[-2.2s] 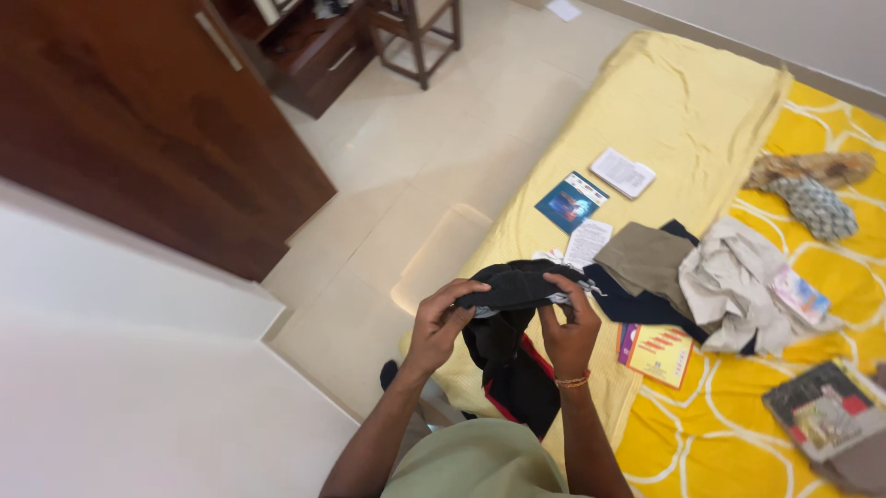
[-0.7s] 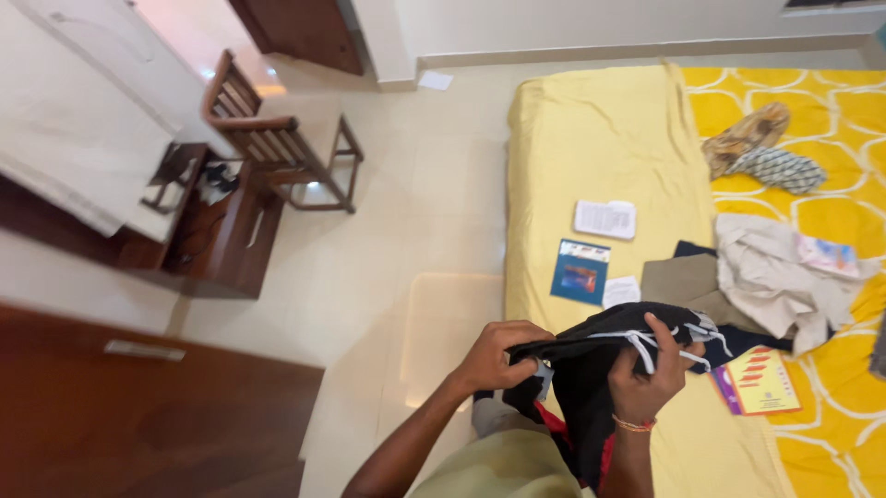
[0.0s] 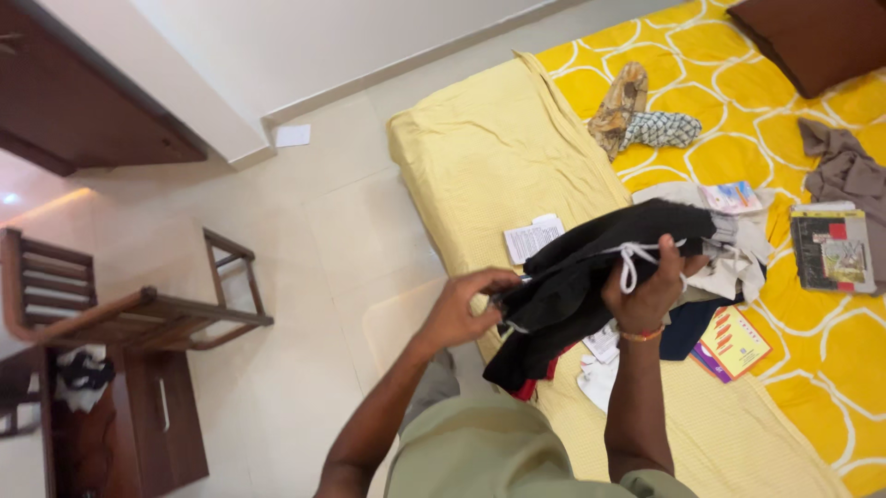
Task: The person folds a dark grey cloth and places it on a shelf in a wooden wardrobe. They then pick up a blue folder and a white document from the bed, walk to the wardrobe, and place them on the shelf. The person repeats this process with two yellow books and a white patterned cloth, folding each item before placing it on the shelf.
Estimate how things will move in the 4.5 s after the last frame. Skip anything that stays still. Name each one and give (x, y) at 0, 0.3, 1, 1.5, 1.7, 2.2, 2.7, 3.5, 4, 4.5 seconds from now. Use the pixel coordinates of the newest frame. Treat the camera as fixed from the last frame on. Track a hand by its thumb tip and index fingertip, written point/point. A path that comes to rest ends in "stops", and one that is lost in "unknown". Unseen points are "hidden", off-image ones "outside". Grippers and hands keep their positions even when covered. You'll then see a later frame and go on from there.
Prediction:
black track pants with red and grey stripes: (581, 288) (531, 215) (524, 58) (498, 43) (500, 66) (484, 113) (484, 116) (483, 128) (490, 127) (483, 133)
left hand: (495, 309)/(514, 277) (446, 190)/(463, 169) (469, 53)/(490, 40) (454, 37)/(467, 28) (437, 55)/(448, 49) (419, 74)/(423, 79) (426, 76)/(424, 65) (473, 153)/(481, 152) (474, 153)/(480, 151) (468, 159)/(482, 153)
right hand: (628, 260)/(665, 240) (601, 190)/(647, 171) (581, 44)/(626, 23) (525, 5)/outside (489, 28)/(505, 7) (451, 63)/(469, 50) (460, 118)/(472, 119) (470, 240)/(481, 239) (489, 223)/(494, 220) (494, 237)/(508, 241)

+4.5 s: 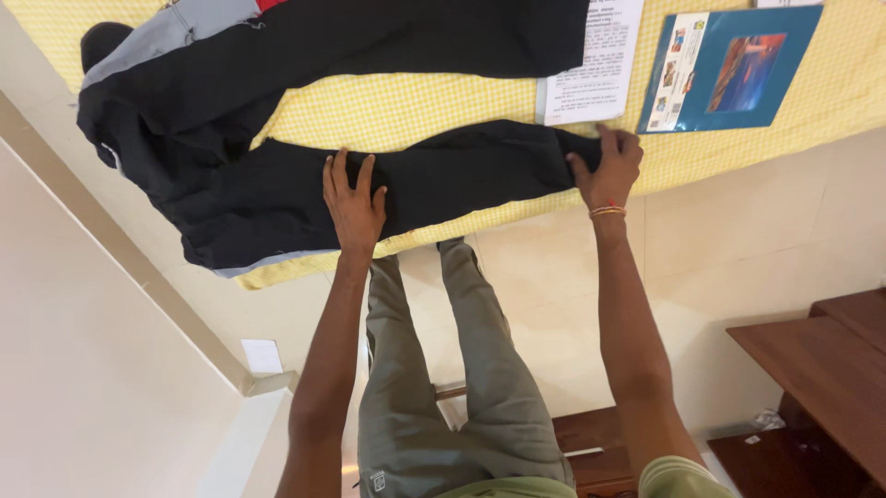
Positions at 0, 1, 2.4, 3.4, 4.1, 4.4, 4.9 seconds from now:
black track pants with red and grey stripes: (318, 152) (333, 164) (303, 73) (267, 71) (328, 51) (337, 55) (403, 31)
left hand: (383, 189)/(371, 158) (239, 250)/(216, 249) (54, 103)/(9, 100) (121, 140)/(89, 131) (219, 115)/(167, 101) (227, 113)/(185, 88) (388, 58)/(346, 4)
right hand: (576, 158)/(597, 131) (607, 162)/(644, 153) outside (276, 110)/(259, 92) (343, 103)/(345, 68) (292, 111)/(289, 77) (400, 68)/(392, 43)

